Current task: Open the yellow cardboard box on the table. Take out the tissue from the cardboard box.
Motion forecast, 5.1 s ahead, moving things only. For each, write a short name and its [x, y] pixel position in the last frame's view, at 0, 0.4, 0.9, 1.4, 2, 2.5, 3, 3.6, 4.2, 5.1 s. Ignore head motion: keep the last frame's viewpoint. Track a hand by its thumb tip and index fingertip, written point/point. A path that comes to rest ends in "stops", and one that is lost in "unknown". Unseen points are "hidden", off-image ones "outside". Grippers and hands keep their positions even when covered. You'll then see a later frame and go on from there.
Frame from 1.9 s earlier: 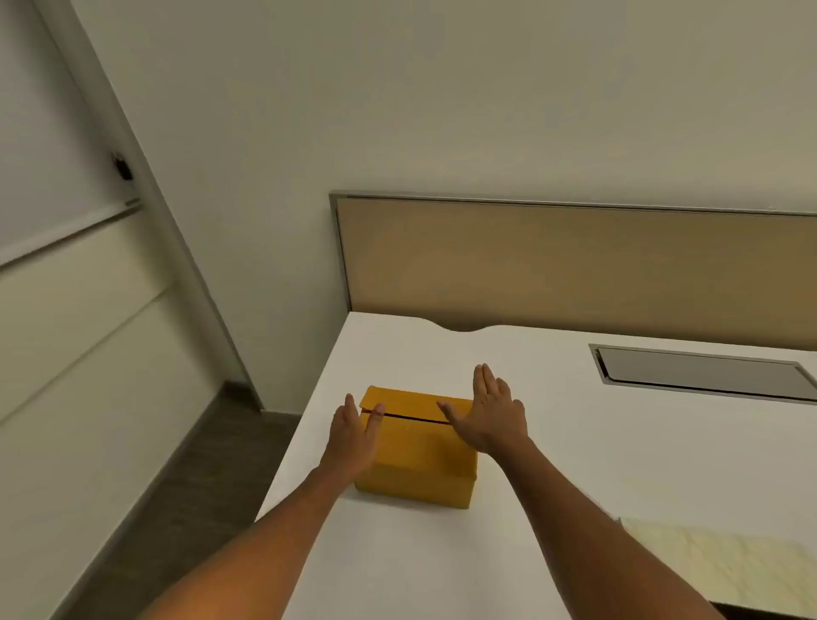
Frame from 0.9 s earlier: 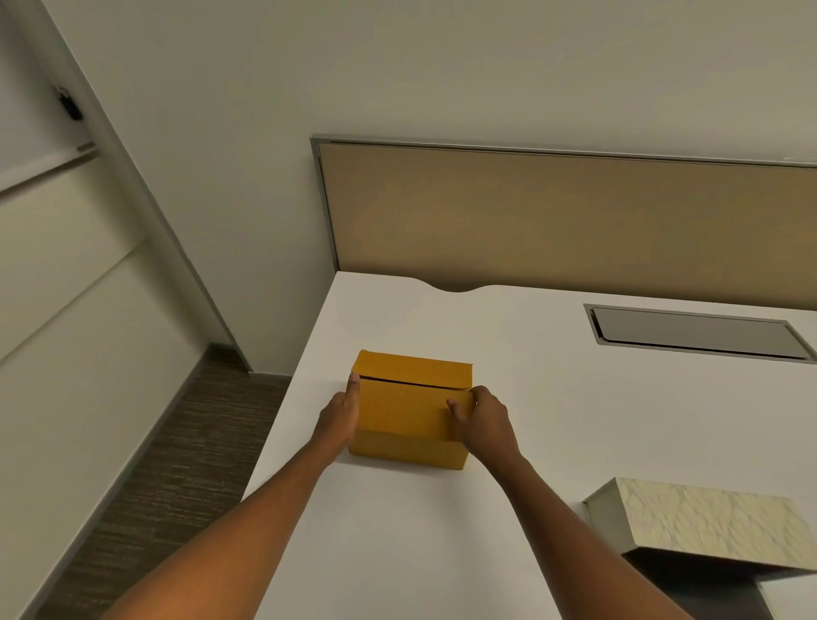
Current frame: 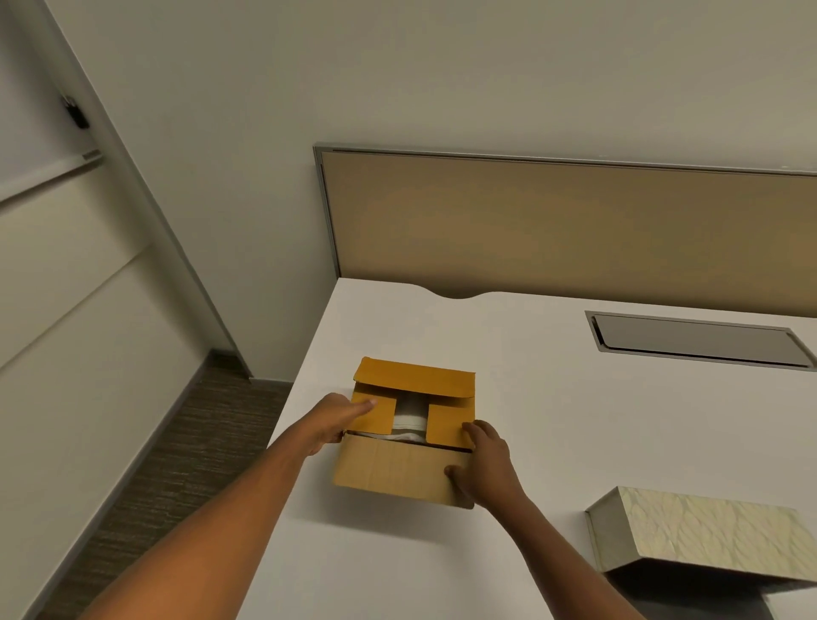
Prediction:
yellow cardboard box: [410, 432] [408, 432] [410, 430] [409, 412] stops
left hand: [377, 398]/[359, 406] [379, 380]/[366, 364] [376, 391]/[383, 352] [381, 337]/[367, 320] [416, 385]/[387, 343] [411, 387]/[386, 342] [397, 365]/[374, 333] [337, 385]/[320, 377] [338, 388]/[318, 374] [387, 418]/[397, 393]
right hand: [445, 466]/[465, 424] [445, 469]/[464, 426] [446, 468]/[466, 423] [453, 461]/[448, 412] [438, 476]/[429, 424] [463, 415]/[472, 409] [485, 438]/[502, 432] [473, 434]/[483, 441] [472, 429]/[486, 443] [434, 416]/[441, 401]

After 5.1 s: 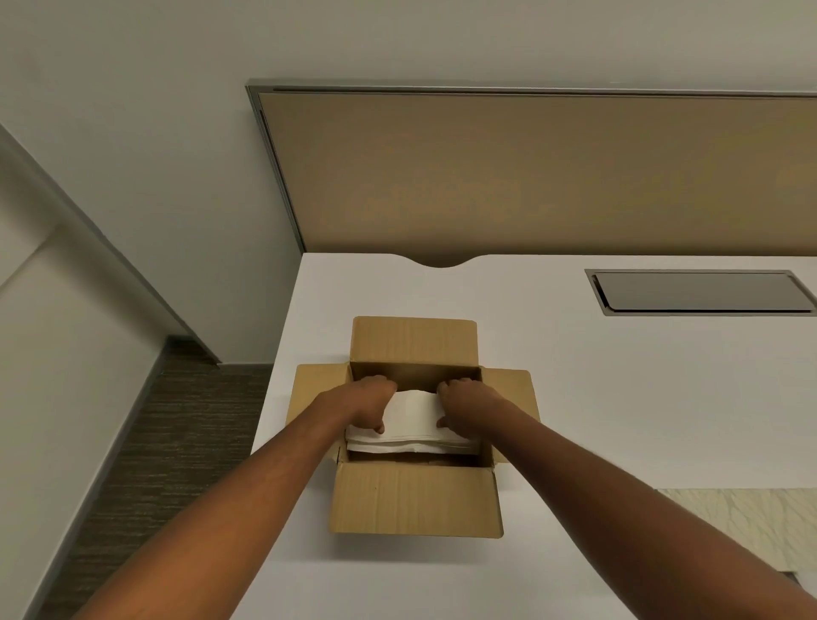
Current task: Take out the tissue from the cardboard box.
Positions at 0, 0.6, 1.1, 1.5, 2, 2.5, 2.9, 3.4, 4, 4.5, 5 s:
stack of white tissues: [412, 422] [412, 424] [413, 428] [413, 429] [414, 433] [416, 438] [422, 435] [418, 436] [430, 431] [439, 410] [457, 422]
left hand: [384, 430]/[392, 395] [376, 438]/[383, 401] [375, 441]/[379, 398] [371, 443]/[378, 400] [370, 441]/[378, 395] [375, 443]/[381, 398] [382, 444]/[387, 399] [379, 445]/[384, 401] [393, 439]/[394, 398] [398, 433]/[392, 386] [405, 449]/[393, 397]
right hand: [438, 420]/[443, 398] [435, 430]/[441, 406] [432, 433]/[442, 412] [433, 435]/[440, 410] [433, 444]/[435, 409] [434, 458]/[430, 412] [437, 460]/[427, 424] [449, 458]/[434, 417] [455, 433]/[441, 404] [464, 407]/[465, 365] [494, 408]/[510, 372]

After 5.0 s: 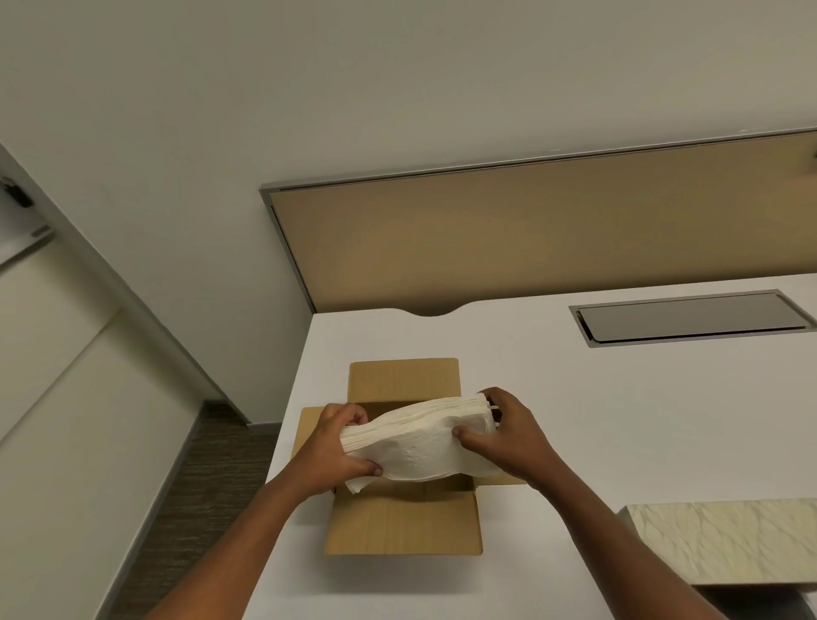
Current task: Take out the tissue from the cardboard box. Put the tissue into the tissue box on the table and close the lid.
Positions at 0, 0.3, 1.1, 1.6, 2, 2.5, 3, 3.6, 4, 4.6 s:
stack of white tissues: [417, 442] [445, 486] outside outside outside outside outside outside outside outside
cream patterned tissue box: [724, 552] [724, 552] [724, 552] [724, 552] [724, 552] [724, 552] [724, 552] [724, 552] [724, 552] [723, 569]
left hand: [382, 473]/[370, 427] [393, 495]/[378, 449] [511, 574]/[494, 511] outside/[630, 591] outside outside outside/[626, 611] outside [607, 540]/[616, 572] [645, 539]/[651, 544]
right hand: [452, 430]/[469, 399] [474, 456]/[486, 421] [644, 543]/[658, 491] outside outside outside outside outside outside outside

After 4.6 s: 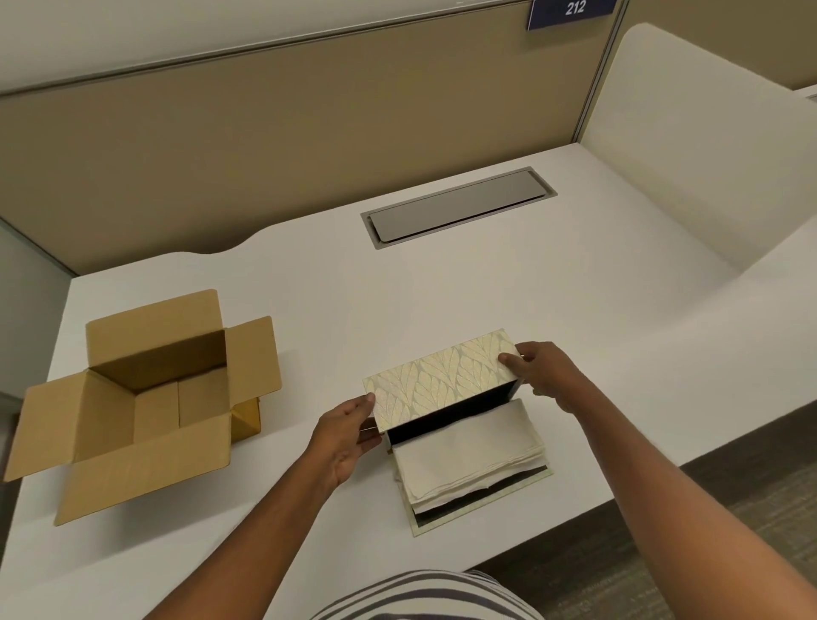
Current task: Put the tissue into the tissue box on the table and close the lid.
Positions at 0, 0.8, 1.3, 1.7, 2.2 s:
cream patterned tissue box: [448, 403] [453, 410] [464, 433] [467, 450] [474, 462]
left hand: [375, 401]/[380, 403] [381, 417]/[361, 386] [389, 443]/[384, 412] [400, 477]/[394, 444] [411, 495]/[412, 480]
right hand: [502, 354]/[507, 368] [515, 377]/[510, 363] [524, 403]/[526, 355] [537, 428]/[522, 383] [544, 464]/[535, 420]

